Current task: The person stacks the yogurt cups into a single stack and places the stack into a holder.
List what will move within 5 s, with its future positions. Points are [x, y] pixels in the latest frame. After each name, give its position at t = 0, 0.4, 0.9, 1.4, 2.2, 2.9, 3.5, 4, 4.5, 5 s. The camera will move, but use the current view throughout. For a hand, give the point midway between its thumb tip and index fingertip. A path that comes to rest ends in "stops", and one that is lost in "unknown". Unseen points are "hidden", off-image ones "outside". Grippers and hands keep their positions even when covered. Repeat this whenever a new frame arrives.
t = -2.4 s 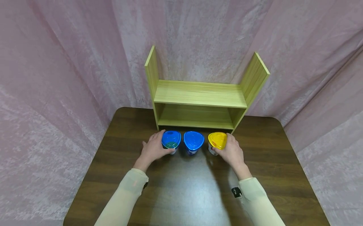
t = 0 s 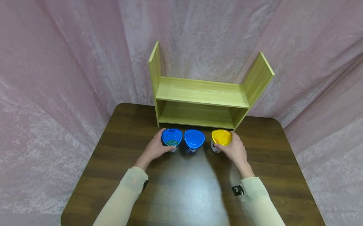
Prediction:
yogurt cup with yellow lid: [221, 140] [222, 139] [222, 134] [223, 130] [220, 128] [213, 126] [206, 126] [201, 126] [199, 126] [196, 125]
right hand: [221, 138] [222, 136] [223, 132] [224, 128] [221, 124] [213, 122] [207, 121] [202, 122] [199, 121] [197, 120]

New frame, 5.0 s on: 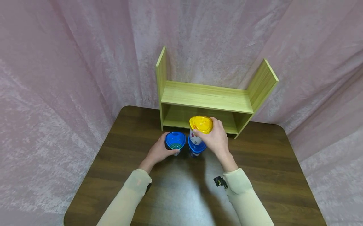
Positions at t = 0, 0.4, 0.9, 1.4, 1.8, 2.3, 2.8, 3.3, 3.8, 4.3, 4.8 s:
yogurt cup with yellow lid: [200, 128] [198, 128] [194, 127] [191, 127] [187, 127] [183, 127] [179, 128] [178, 128] stops
right hand: [201, 124] [198, 123] [195, 123] [191, 122] [188, 122] [183, 122] [179, 122] stops

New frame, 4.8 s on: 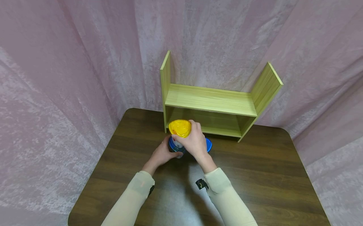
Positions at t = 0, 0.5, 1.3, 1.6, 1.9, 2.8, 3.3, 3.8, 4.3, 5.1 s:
right hand: [180, 127] [180, 127] [187, 126] [189, 126] [194, 127] [202, 134] [202, 137] [202, 141] [200, 144] [200, 146]

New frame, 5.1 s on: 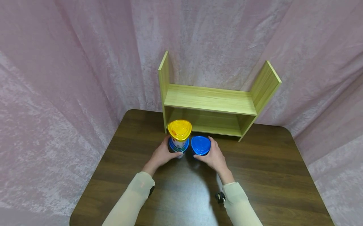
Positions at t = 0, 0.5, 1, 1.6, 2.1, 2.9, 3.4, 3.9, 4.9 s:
yogurt cup with blue lid: [200, 147] [200, 147] [200, 147] [202, 146] [205, 144] [207, 141] [208, 139] [208, 137] [209, 132]
right hand: [200, 146] [200, 146] [200, 146] [202, 145] [204, 143] [207, 140] [207, 138] [208, 135] [210, 130]

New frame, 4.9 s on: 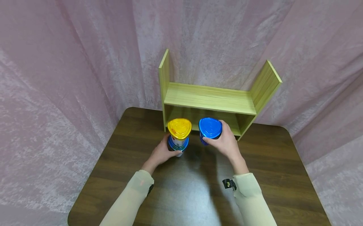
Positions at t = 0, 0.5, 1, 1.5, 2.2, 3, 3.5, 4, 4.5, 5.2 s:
yogurt cup with blue lid: [209, 131] [210, 128] [210, 124] [209, 120] [208, 117] [207, 114] [206, 111] [204, 110] [199, 110] [193, 110]
right hand: [210, 129] [210, 126] [209, 122] [208, 118] [207, 115] unknown

